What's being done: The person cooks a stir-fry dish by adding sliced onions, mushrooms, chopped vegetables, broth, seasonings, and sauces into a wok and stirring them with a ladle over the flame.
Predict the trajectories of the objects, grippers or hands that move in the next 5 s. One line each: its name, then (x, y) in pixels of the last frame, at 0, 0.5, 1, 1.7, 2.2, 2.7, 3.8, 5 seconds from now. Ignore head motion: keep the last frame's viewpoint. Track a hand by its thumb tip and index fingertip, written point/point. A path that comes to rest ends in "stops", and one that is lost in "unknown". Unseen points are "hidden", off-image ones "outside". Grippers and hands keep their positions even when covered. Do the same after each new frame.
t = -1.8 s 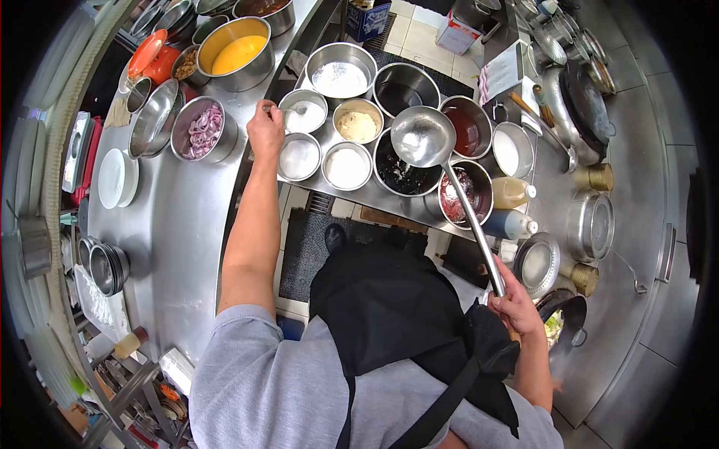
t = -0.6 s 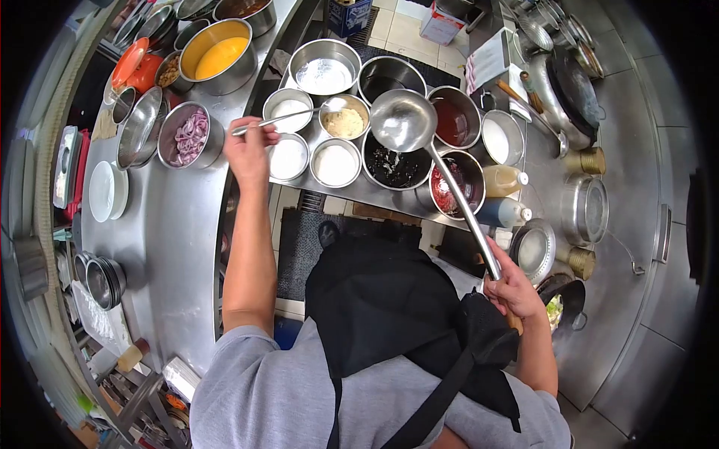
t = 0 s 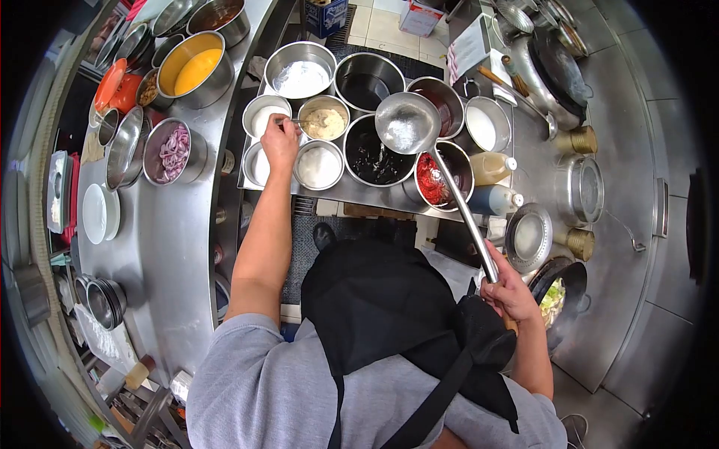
long steel ladle with wooden handle: (436, 155) (438, 152) (418, 156) (408, 184) (443, 171) (443, 194) (550, 355) (561, 350)
small metal seasoning spoon: (301, 120) (294, 122) (260, 123) (259, 133) stops
left hand: (288, 119)/(290, 121) (273, 123)/(275, 123) (240, 129)/(242, 127) (232, 162)/(219, 155) (248, 182)/(243, 167) (281, 180)/(283, 164) (455, 286)/(461, 279) (482, 276)/(481, 278)
right hand: (485, 293)/(485, 244) (486, 290)/(489, 240) (484, 290)/(479, 239) (467, 294)/(461, 245) (486, 335)/(489, 280) (479, 319)/(475, 273) (526, 385)/(534, 372) (534, 366)/(545, 360)

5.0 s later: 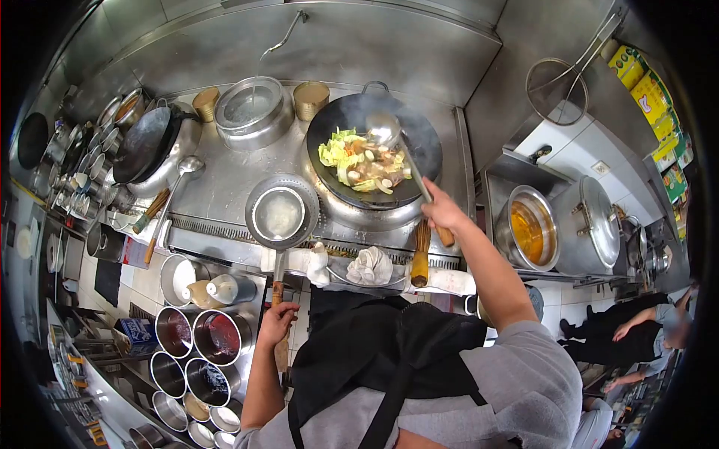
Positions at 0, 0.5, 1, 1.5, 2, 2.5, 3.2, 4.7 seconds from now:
long steel ladle with wooden handle: (408, 157) (406, 168) (397, 167) (403, 172) (409, 172) (457, 197) (165, 385) (154, 406)
left hand: (293, 312)/(297, 308) (289, 315)/(294, 311) (294, 300)/(298, 296) (264, 239)/(265, 241) (274, 261)/(277, 264) (314, 366)/(314, 363) (308, 417)/(308, 414) (290, 424)/(290, 420)
right hand: (424, 210)/(425, 180) (430, 226)/(428, 197) (428, 230)/(418, 195) (434, 231)/(429, 201) (431, 230)/(428, 200) (475, 250)/(471, 221) (223, 391)/(204, 367) (191, 418)/(177, 396)

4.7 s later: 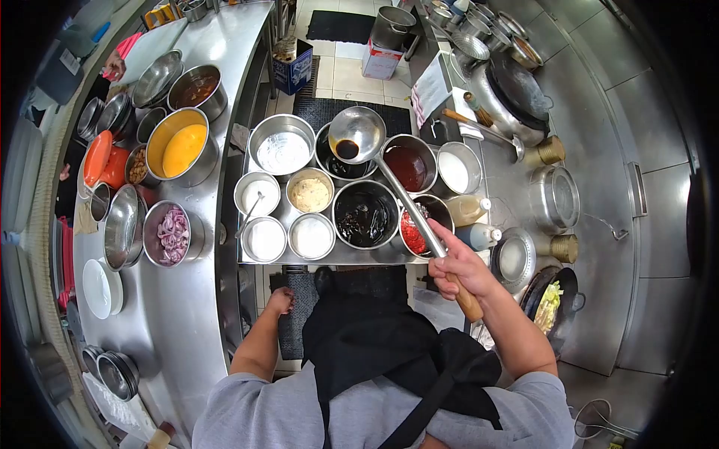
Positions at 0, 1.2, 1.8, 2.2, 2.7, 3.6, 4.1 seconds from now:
long steel ladle with wooden handle: (385, 168) (590, 357) (556, 341) (570, 362) (564, 371) (556, 361) (555, 352)
dark sauce squeeze bottle: (475, 237) (472, 236) (529, 259) (559, 307) (549, 315) (510, 262) (470, 246)
left hand: (292, 297)/(295, 294) (485, 252)/(469, 229) (537, 276)/(538, 249) (574, 318)/(567, 306) (559, 333)/(552, 319) (520, 280)/(525, 246) (479, 262)/(476, 233)
right hand: (438, 265)/(430, 222) (552, 400)/(566, 387) (529, 379)/(536, 367) (535, 401)/(545, 390) (530, 408)/(536, 396) (523, 391)/(534, 381) (531, 379)/(537, 371)

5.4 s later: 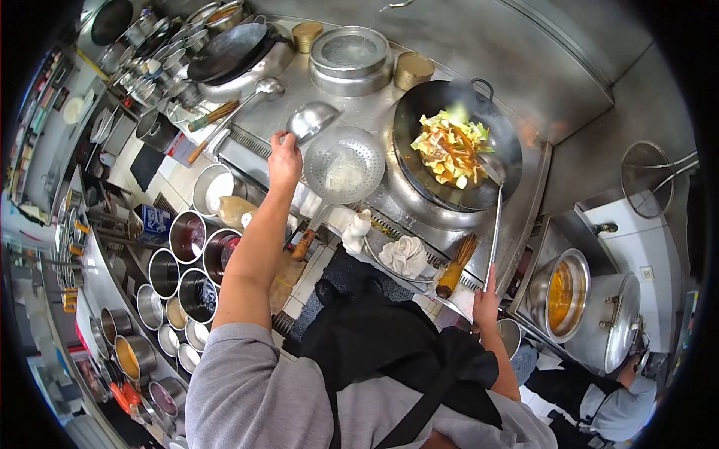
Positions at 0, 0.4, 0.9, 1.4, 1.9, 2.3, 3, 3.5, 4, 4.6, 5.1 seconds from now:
long steel ladle with wooden handle: (499, 207) (503, 197) (508, 197) (500, 168) (495, 173) (496, 170) (480, 180) (514, 181) (501, 176) (515, 178) (484, 190)
small steel bowl: (312, 120) (299, 148) (117, 309) (208, 447) outside hidden hidden hidden hidden hidden hidden
perforated steel skimmer with wooden handle: (342, 171) (342, 171) (342, 171) (342, 171) (342, 171) (342, 171) (385, 95) (425, 92) (334, 140) (344, 167) (345, 165)
left hand: (294, 148)/(293, 141) (288, 171)/(284, 165) (160, 286)/(162, 289) (226, 441)/(227, 442) (208, 291)/(209, 276) (322, 237)/(315, 229) (345, 186)/(339, 180) (389, 177)/(381, 156) (329, 230)/(329, 219) (328, 239)/(325, 231) (345, 219)/(349, 205)
right hand: (480, 293)/(496, 266) (485, 285)/(501, 257) (493, 255)/(507, 227) (465, 207)/(472, 181) (488, 239)/(497, 222) (487, 250)/(496, 235) (470, 259)/(487, 230) (495, 253)/(511, 228) (511, 258)/(514, 219) (558, 274)/(549, 229) (500, 271)/(504, 237)

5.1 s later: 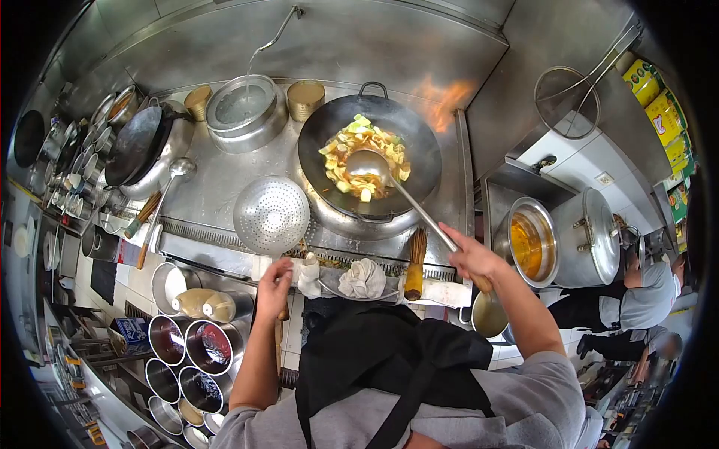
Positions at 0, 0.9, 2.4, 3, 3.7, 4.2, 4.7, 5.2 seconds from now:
long steel ladle with wooden handle: (404, 193) (401, 163) (400, 194) (391, 157) (396, 197) (416, 176) (428, 176) (407, 184)
left hand: (290, 274)/(288, 260) (304, 337)/(308, 331) (299, 358)/(294, 353) (285, 356)/(287, 343) (286, 347)/(289, 337) (283, 337)/(288, 326) (287, 348)/(292, 336) (283, 341)/(287, 329)
right hand: (450, 260)/(443, 227) (419, 230)/(423, 199) (434, 259)/(432, 228) (416, 218)/(415, 184) (431, 249)/(419, 231) (461, 245)/(450, 222) (450, 264)/(456, 226) (445, 264)/(435, 227)

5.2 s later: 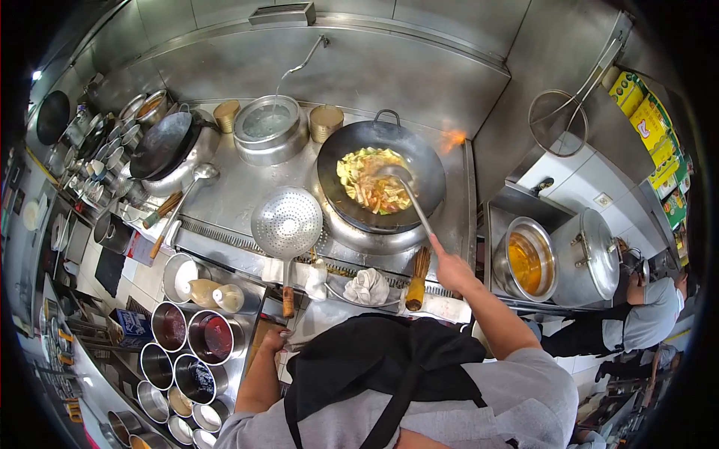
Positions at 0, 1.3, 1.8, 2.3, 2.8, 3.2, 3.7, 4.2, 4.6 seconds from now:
long steel ladle with wooden handle: (411, 195) (405, 200) (402, 174) (388, 195) (418, 214) (422, 225) (461, 212) (452, 270) (452, 280)
large white cloth sheet: (322, 318) (323, 319) (323, 319) (323, 323) (324, 320) (325, 316) (330, 315) (332, 319) (345, 338)
left hand: (285, 342)/(290, 332) (287, 354)/(288, 343) (291, 346)/(291, 340) (293, 352)/(292, 347) (298, 339)/(294, 331) (290, 339)/(289, 335) (287, 353)/(287, 351) (283, 369)/(279, 367) (319, 394)/(311, 392)
right hand: (443, 268)/(435, 234) (436, 248)/(432, 230) (420, 229)/(422, 203) (451, 263)/(439, 232) (475, 299)/(470, 264) (467, 310)/(466, 274) (444, 301)/(464, 274) (425, 338)/(447, 318) (415, 361)/(413, 342)

